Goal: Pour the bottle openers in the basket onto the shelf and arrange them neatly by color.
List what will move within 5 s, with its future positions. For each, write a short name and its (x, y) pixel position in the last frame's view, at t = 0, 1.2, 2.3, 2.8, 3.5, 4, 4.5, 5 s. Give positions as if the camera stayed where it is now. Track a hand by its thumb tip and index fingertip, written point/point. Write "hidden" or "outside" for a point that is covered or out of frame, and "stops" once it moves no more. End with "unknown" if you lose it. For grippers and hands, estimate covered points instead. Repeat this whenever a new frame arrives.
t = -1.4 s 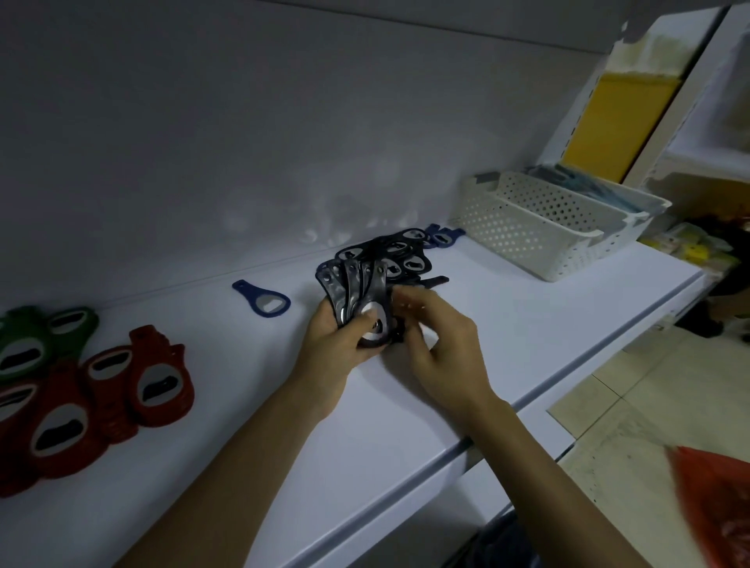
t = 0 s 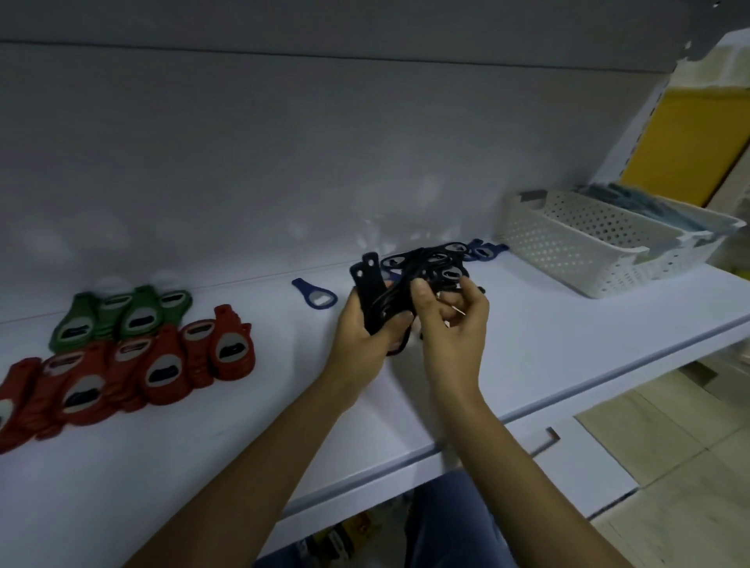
stack of black bottle openers: (389, 302) (201, 400) (29, 470) outside outside outside outside hidden
left hand: (409, 312)/(395, 282) (194, 433)/(173, 406) outside outside (151, 358)/(135, 293) (346, 305)/(327, 273) (343, 302)/(347, 292) (372, 275)/(375, 277)
right hand: (420, 288)/(452, 275) (196, 350)/(182, 358) outside/(33, 435) outside (207, 359)/(217, 358) (376, 311)/(368, 299) (389, 296)/(380, 293) (387, 278)/(363, 279)

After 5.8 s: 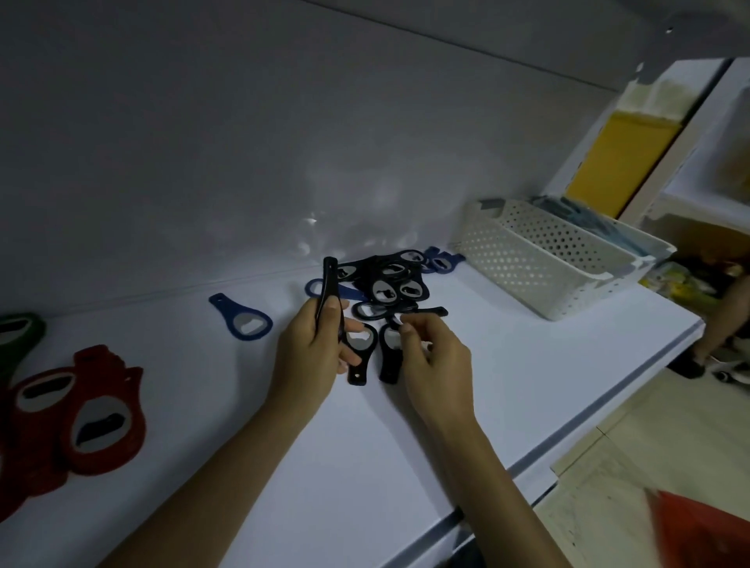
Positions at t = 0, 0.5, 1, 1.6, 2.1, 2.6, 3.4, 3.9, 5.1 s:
stack of black bottle openers: (329, 295) (333, 297) (328, 299) (354, 314) (305, 296) (293, 294) (319, 307) (314, 314) (305, 308)
left hand: (330, 299)/(351, 308) (335, 300)/(355, 310) (329, 300)/(348, 303) (372, 312)/(375, 316) (313, 292)/(325, 294) (299, 289)/(314, 284) (324, 293)/(337, 300) (306, 298)/(330, 302) (322, 309)/(321, 287)
right hand: (409, 325)/(397, 321) (376, 346)/(392, 334) (409, 351)/(405, 350) (414, 325)/(412, 305) (377, 357)/(368, 354) (394, 328)/(396, 334) (408, 310)/(407, 323) (365, 296)/(351, 301) (368, 276)/(352, 296)

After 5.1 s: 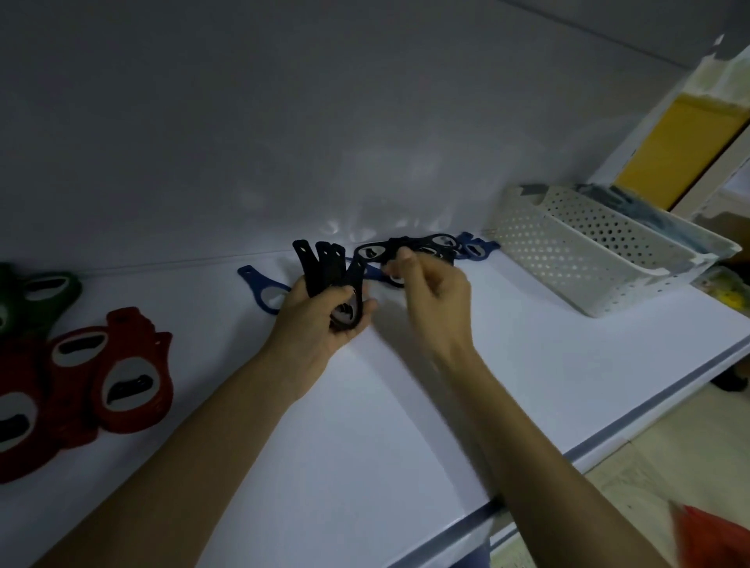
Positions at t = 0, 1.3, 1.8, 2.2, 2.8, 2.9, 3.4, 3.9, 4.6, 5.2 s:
stack of black bottle openers: (334, 285) (326, 280) (328, 285) (325, 289) (329, 289) (323, 293) (374, 292) (369, 292) outside outside
left hand: (351, 287)/(351, 264) (346, 291)/(343, 265) (331, 269)/(347, 271) (342, 275)/(351, 273) (327, 261)/(352, 266) (326, 256)/(354, 265) (388, 330)/(384, 281) (377, 314)/(363, 283) outside outside
right hand: (401, 254)/(383, 275) (418, 270)/(419, 255) (414, 256)/(412, 252) (403, 267)/(393, 265) (384, 267)/(379, 262) (350, 290)/(340, 288) (349, 284)/(340, 265) (339, 279)/(328, 273) unknown

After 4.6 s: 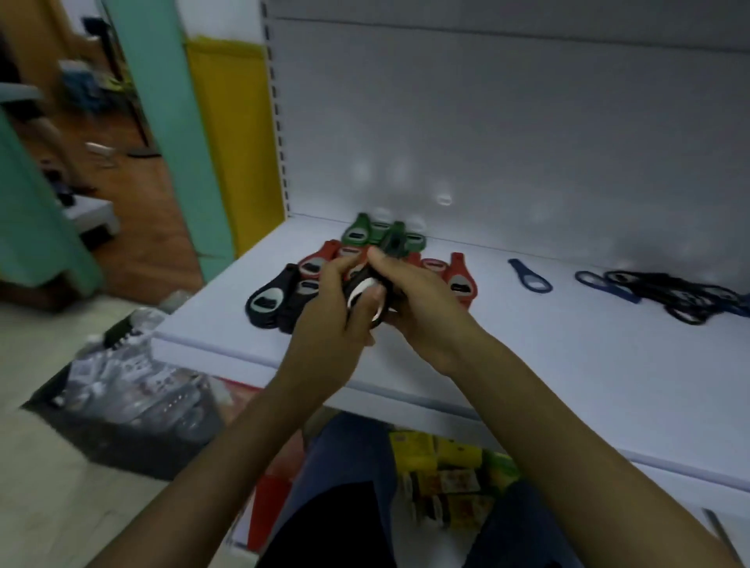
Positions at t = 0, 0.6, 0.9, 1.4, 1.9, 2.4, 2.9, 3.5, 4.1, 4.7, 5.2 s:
stack of black bottle openers: (369, 293) (338, 325) (338, 327) (320, 316) (320, 313) (320, 313) hidden hidden hidden hidden hidden
stack of black bottle openers: hidden hidden hidden hidden hidden hidden hidden (674, 274) (602, 272) (616, 275) (615, 275)
left hand: (376, 284)/(366, 258) (352, 341)/(316, 324) (358, 344)/(309, 319) (287, 288)/(280, 268) (303, 258)/(282, 221) (594, 297)/(597, 259) (647, 316)/(646, 301) (652, 278)/(653, 293) (605, 276)/(619, 274) (620, 283)/(632, 284) (620, 286)/(630, 288)
right hand: (368, 254)/(351, 269) (325, 299)/(342, 323) (332, 302)/(355, 333) (317, 295)/(336, 316) (328, 280)/(352, 312) (585, 317)/(607, 312) (653, 311)/(701, 304) (674, 282)/(662, 297) (672, 314)/(672, 323) (653, 309)/(677, 326) (669, 321)/(695, 316)

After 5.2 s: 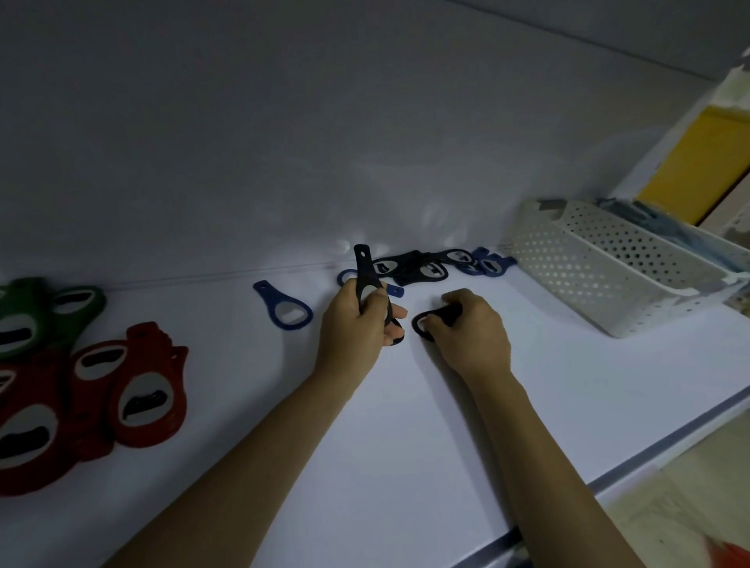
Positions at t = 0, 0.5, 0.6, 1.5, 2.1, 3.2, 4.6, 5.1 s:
stack of black bottle openers: (369, 283) (366, 281) (360, 279) (321, 275) (354, 275) (343, 273) (342, 286) (358, 291)
left hand: (377, 294)/(386, 296) (375, 293)/(384, 293) (371, 289)/(380, 287) (333, 271)/(342, 274) (371, 282)/(373, 280) (365, 281)/(363, 271) (359, 287)/(365, 275) (376, 276)/(379, 268)
right hand: (430, 312)/(448, 296) (426, 307)/(437, 327) (421, 311)/(435, 322) (387, 311)/(400, 307) (426, 274)/(422, 268) (401, 282)/(391, 251) (421, 289)/(424, 278) (373, 277)/(382, 253)

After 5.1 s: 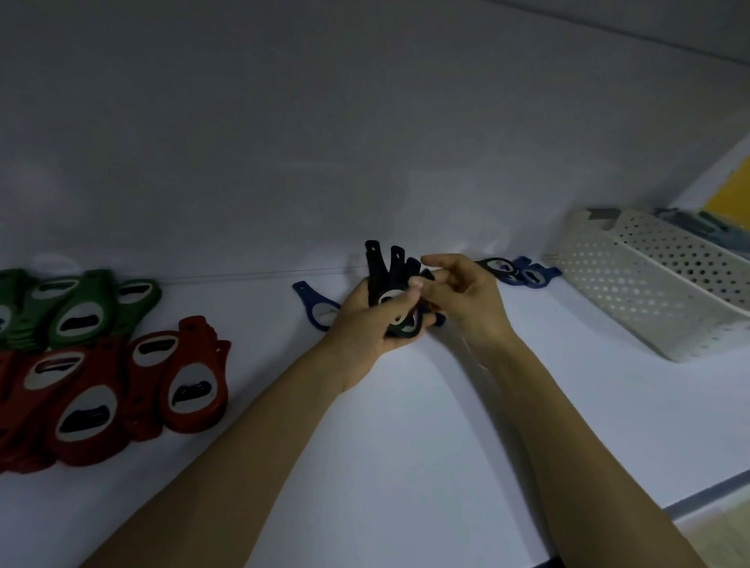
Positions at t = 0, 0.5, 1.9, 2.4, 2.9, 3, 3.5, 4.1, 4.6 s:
stack of black bottle openers: (395, 295) (424, 301) outside outside outside outside outside outside hidden
left hand: (414, 281)/(417, 273) (419, 325)/(420, 296) outside outside outside outside outside (432, 344)/(432, 325) (430, 307)/(442, 296)
right hand: (411, 282)/(420, 259) (406, 285)/(401, 285) outside outside outside outside outside (476, 374)/(473, 370) (430, 293)/(437, 273)

